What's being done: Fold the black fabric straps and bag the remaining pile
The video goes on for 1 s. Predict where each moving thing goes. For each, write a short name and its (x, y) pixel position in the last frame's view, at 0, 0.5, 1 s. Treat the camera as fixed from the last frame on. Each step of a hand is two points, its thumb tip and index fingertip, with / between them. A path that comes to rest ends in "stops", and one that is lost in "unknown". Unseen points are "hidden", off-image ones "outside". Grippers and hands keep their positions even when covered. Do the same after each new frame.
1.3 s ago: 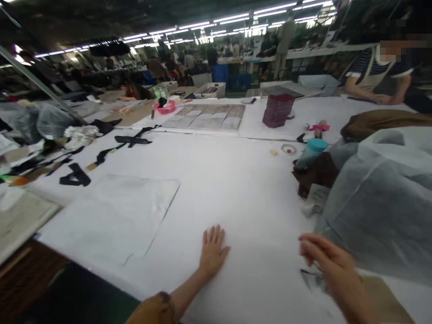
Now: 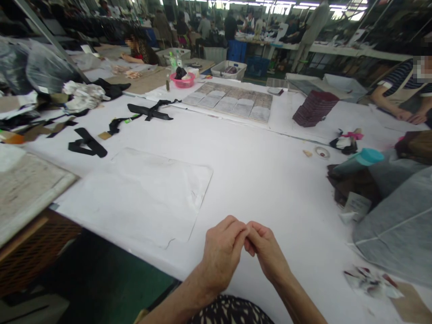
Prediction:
left hand: (245, 229)/(250, 241) (242, 238)/(241, 249) (237, 222)/(230, 236)
right hand: (244, 224)/(247, 245) (238, 235)/(244, 256) (249, 225)/(245, 246)

